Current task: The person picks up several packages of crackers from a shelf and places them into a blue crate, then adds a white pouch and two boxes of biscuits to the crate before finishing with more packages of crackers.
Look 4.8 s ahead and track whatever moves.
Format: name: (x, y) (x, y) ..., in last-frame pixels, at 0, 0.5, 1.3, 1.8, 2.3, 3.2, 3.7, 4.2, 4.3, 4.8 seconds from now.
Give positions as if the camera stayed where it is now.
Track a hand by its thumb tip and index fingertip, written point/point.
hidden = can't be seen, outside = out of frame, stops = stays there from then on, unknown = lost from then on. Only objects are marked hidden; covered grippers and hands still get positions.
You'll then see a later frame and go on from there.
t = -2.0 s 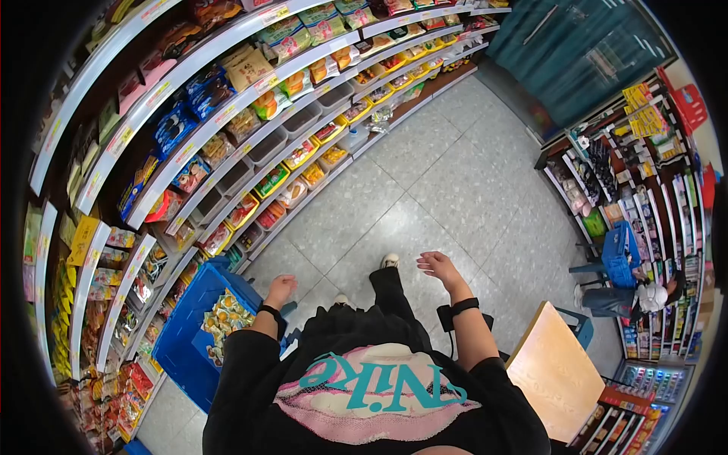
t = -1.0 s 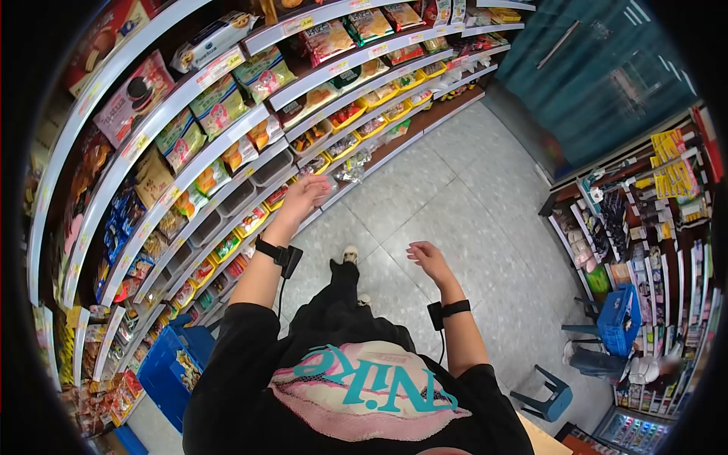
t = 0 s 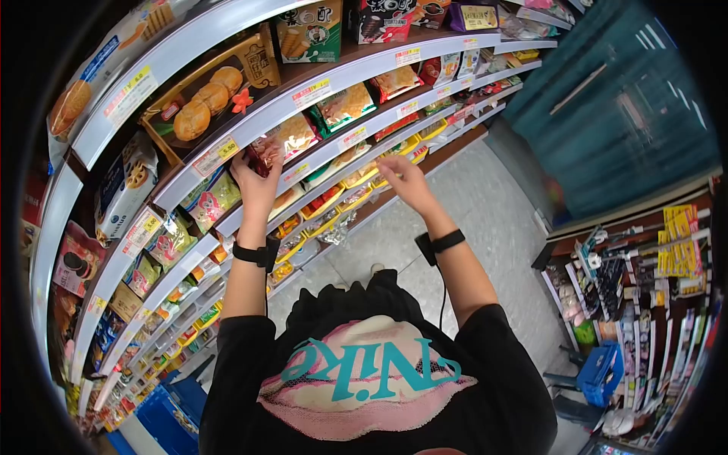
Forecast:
dark red cracker package: (284, 141) (278, 145) (280, 146) (345, 187) (377, 183) (375, 196) (366, 200) (372, 217) (377, 215) hidden
green cracker package: (346, 107) (346, 107) (336, 115) (403, 153) (416, 187) (402, 170) (395, 176) (381, 222) (384, 220) (400, 220)
dark red cracker package: hidden hidden hidden (279, 135) (279, 135) (280, 136) (289, 134) (378, 165) (377, 172) (395, 184)
left hand: (277, 158)/(240, 146) (283, 153)/(256, 148) (274, 147)/(251, 146) (339, 192)/(335, 180) (373, 184)/(367, 174) (276, 156)/(263, 131) (283, 151)/(274, 134) (365, 198)/(371, 174) (374, 201)/(378, 178) (372, 146)/(368, 137)
right hand: (383, 169)/(384, 163) (364, 107)/(376, 90) (347, 107)/(364, 95) (419, 157)/(417, 142) (421, 174)/(405, 172) (403, 187)/(396, 173) (393, 190)/(386, 178) (393, 187)/(389, 186) (395, 187)/(390, 185) (414, 191)/(408, 185)

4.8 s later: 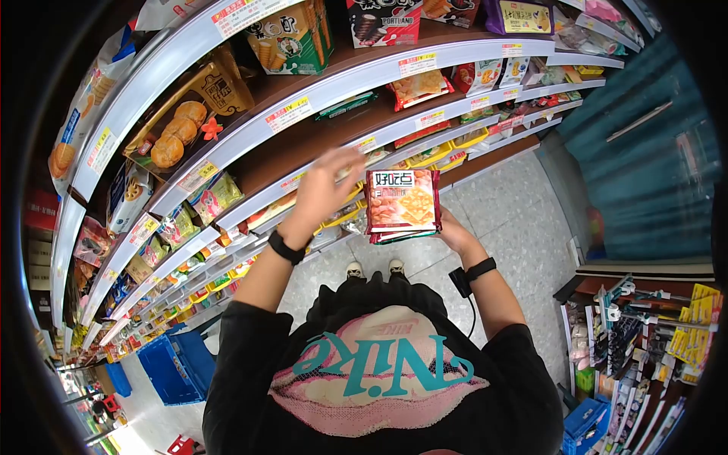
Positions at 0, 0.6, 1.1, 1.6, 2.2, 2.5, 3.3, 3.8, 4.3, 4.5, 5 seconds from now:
green cracker package: (405, 238) (415, 238) (404, 237) hidden hidden hidden hidden hidden hidden hidden (213, 432)
dark red cracker package: (403, 201) (408, 204) (398, 204) (373, 256) (337, 322) (336, 367) (260, 397) (240, 418) (250, 446) (240, 448) (191, 429)
green cracker packages: (346, 106) (350, 106) (384, 149) (376, 216) (347, 290) (341, 340) (258, 377) (236, 401) (249, 436) (237, 437) (183, 415)
left hand: (362, 170)/(362, 158) (329, 119)/(329, 106) (346, 179)/(352, 161) (336, 249)/(338, 236) (315, 303)/(322, 281) (320, 365)/(328, 345) (233, 399)/(242, 382) (214, 415)/(223, 404) (231, 451)/(237, 441) (221, 450)/(227, 441) (174, 422)/(179, 413)
right hand: (421, 213)/(421, 202) (428, 215)/(427, 204) (419, 213)/(420, 201) (392, 239)/(396, 222) (370, 308)/(380, 290) (368, 354)/(378, 340) (284, 389)/(298, 380) (257, 417)/(270, 409) (266, 447)/(278, 441) (252, 448)/(262, 443) (204, 435)/(216, 426)

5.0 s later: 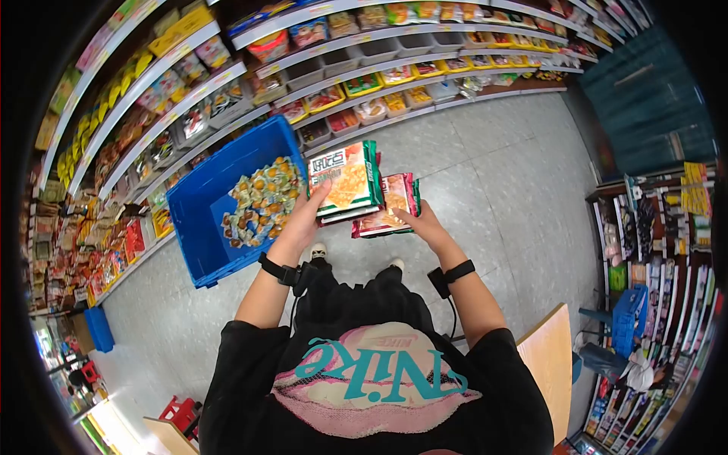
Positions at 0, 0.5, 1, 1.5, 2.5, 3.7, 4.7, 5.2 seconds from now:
dark red cracker package: (384, 206) (310, 186) (316, 211) (311, 216) (264, 175) (279, 161) hidden hidden
green cracker package: (414, 200) (345, 184) (347, 207) (342, 211) hidden hidden hidden hidden
dark red cracker package: (350, 215) (253, 197) (291, 226) (289, 229) (280, 218) hidden hidden hidden
green cracker packages: (344, 179) (246, 177) (287, 208) (285, 209) (276, 203) hidden hidden hidden
left hand: (327, 182)/(331, 178) (233, 177)/(235, 179) (281, 203)/(282, 208) (283, 208)/(280, 215) (264, 175)/(265, 182) (321, 142)/(317, 131) (507, 53)/(508, 54) (559, 30)/(559, 30)
right hand: (394, 209)/(405, 203) (318, 191)/(341, 194) (321, 216)/(344, 217) (316, 222)/(339, 222) (319, 215)/(323, 215) (460, 181)/(457, 179) (561, 106)/(556, 108) (578, 86)/(573, 88)

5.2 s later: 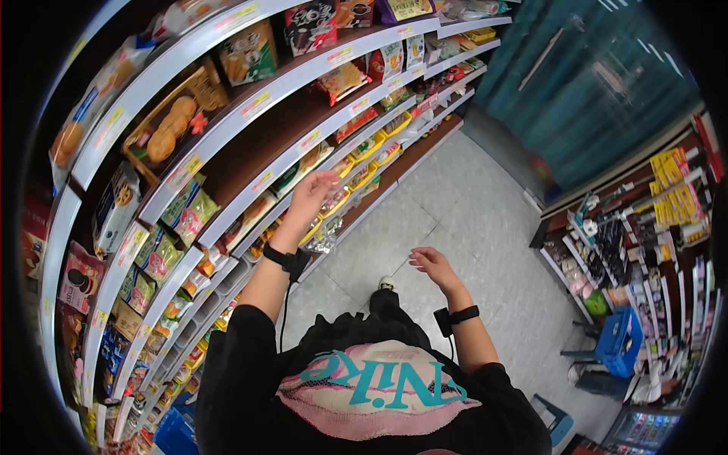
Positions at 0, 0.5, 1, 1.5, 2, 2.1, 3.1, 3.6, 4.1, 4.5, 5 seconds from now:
bright red cracker package: (342, 82) (342, 82) (343, 83) (375, 91) (400, 109) (404, 112) (402, 117) (402, 115) (410, 137) (425, 136) (444, 138)
bright red cracker packages: hidden hidden hidden hidden hidden hidden (327, 96) (364, 84) (401, 113) (416, 111) (436, 118)
left hand: (330, 182)/(336, 175) (336, 102)/(314, 95) (335, 91)/(321, 89) (364, 106)/(351, 105) (344, 85)/(331, 87) (339, 87)/(325, 86) (323, 99)/(298, 97) (362, 89)/(351, 94) (407, 113)/(386, 106) (403, 103)/(378, 97) (403, 52)/(381, 49)
right hand: (416, 254)/(413, 252) (431, 200)/(425, 199) (416, 152)/(411, 152) (396, 96)/(388, 96) (421, 111)/(413, 109) (425, 113)/(417, 112) (422, 119)/(414, 119) (421, 118)/(414, 117) (428, 123)/(420, 120) (441, 122)/(432, 119) (461, 128)/(454, 125)

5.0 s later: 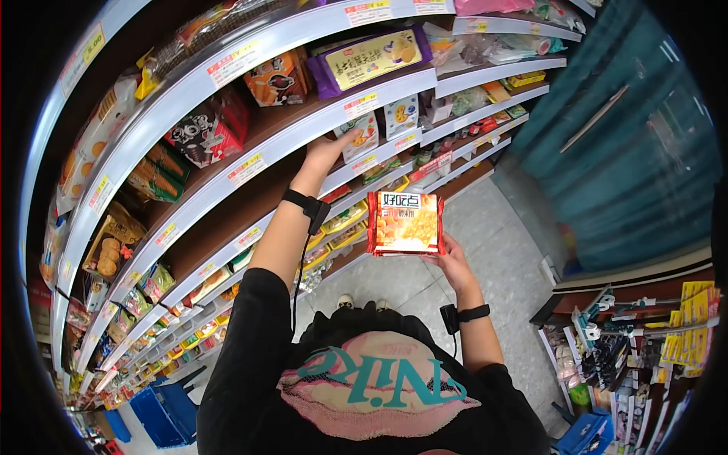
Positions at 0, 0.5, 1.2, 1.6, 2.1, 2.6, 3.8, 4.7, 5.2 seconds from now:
bright red cracker package: (405, 253) (400, 253) (394, 254) (379, 260) (362, 292) hidden hidden hidden hidden
bright red cracker packages: (405, 222) (398, 223) (388, 225) (371, 233) (358, 263) (339, 334) outside outside outside
white and red snack pouches: (358, 136) (356, 136) (290, 169) (291, 202) (299, 275) (278, 353) outside outside outside
left hand: (362, 132)/(343, 119) (344, 120)/(332, 108) (258, 171)/(257, 166) (260, 207)/(270, 196) (260, 265)/(268, 252) (258, 340)/(264, 332) outside outside outside

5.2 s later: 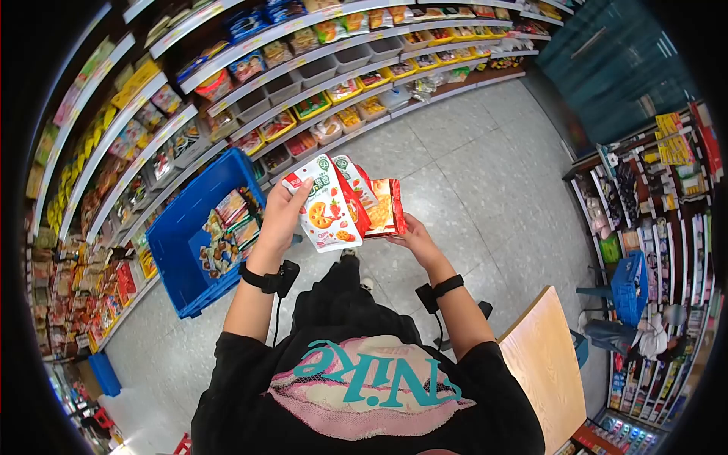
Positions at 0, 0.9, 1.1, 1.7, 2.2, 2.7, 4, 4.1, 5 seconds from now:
bright red cracker package: hidden (248, 236) (233, 242) (210, 255) (199, 259) hidden hidden hidden hidden
bright red cracker packages: (382, 206) (238, 209) (228, 217) (207, 231) (191, 235) (212, 251) (211, 251) (211, 251) hidden
white and red snack pouches: (329, 205) (187, 238) (194, 248) (192, 239) stops
left hand: (309, 181)/(312, 179) (177, 234)/(173, 234) (181, 244)/(179, 243) (186, 239)/(180, 236) (188, 239)/(199, 236) (215, 253)/(212, 249) (252, 183)/(254, 182) (273, 171)/(276, 172) (437, 82)/(437, 82)
right hand: (394, 224)/(390, 213) (261, 228)/(266, 214) (244, 232)/(251, 219) (219, 237)/(226, 225) (209, 245)/(222, 236) (250, 252)/(250, 248) (403, 222)/(398, 216) (417, 215)/(412, 211) (516, 117)/(510, 118)

